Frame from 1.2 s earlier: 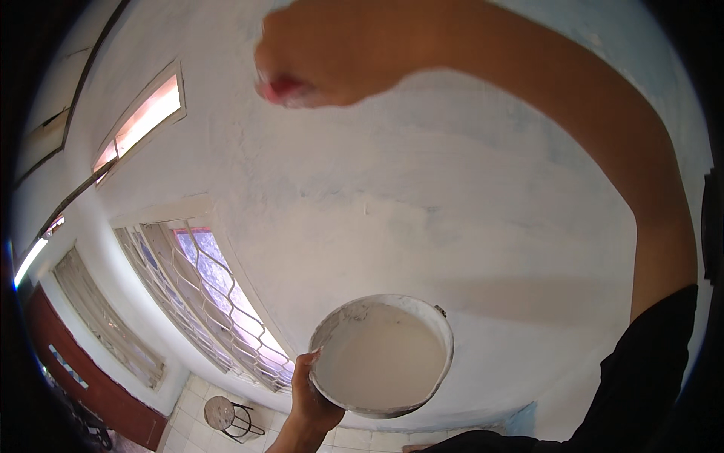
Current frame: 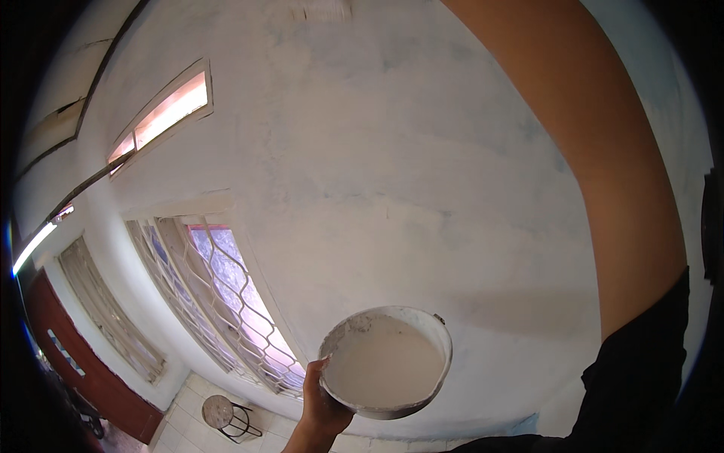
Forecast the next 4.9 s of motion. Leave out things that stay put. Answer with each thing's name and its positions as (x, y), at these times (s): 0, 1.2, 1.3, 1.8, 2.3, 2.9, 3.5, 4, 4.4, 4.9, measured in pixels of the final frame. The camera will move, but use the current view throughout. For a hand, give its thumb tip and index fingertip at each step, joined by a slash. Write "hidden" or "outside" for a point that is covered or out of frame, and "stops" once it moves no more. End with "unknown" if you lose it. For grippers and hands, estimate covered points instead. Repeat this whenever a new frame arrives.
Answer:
red-handled paintbrush: (320, 7) (323, 108) (336, 146) (381, 166) (337, 219) (382, 193) (465, 158) (469, 274) (498, 107) (497, 148)
small pail of white paint: (386, 362) (383, 366) (383, 365) (388, 367) (389, 369) (396, 385) (400, 388) (404, 384) (406, 380) (414, 373)
left hand: (324, 363)/(355, 349) (321, 362)/(354, 351) (323, 361)/(355, 351) (330, 367)/(361, 355) (348, 389)/(360, 364) (336, 389)/(363, 376) (355, 402)/(371, 379) (348, 390)/(375, 375) (345, 384)/(373, 369) (360, 372)/(388, 361)
right hand: outside (331, 102)/(336, 102) (351, 135)/(357, 136) (368, 155)/(374, 143) (349, 210)/(348, 202) (377, 189)/(385, 169) (473, 178)/(468, 168) (468, 324)/(470, 310) (491, 84)/(508, 87) (506, 163)/(501, 153)

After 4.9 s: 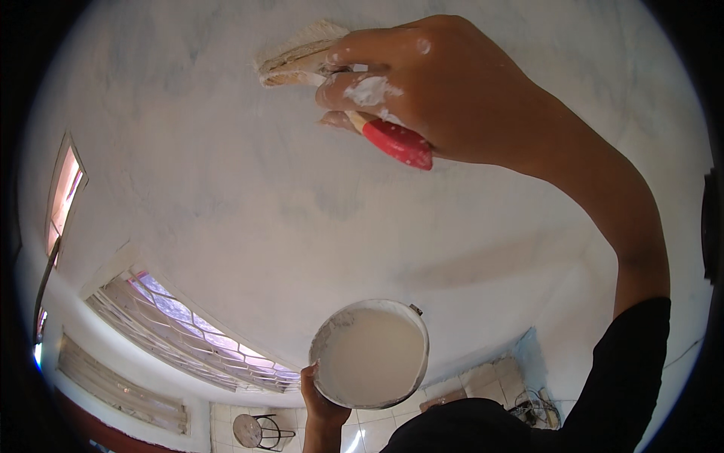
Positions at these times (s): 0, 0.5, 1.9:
red-handled paintbrush: (334, 91) (377, 153) (481, 148)
small pail of white paint: (369, 354) (379, 349) (415, 352)
left hand: (313, 373)/(339, 349) (324, 357)/(353, 339) (361, 357)/(390, 342)
right hand: (355, 105)/(342, 95) (422, 207)/(406, 184) (509, 171)/(495, 163)

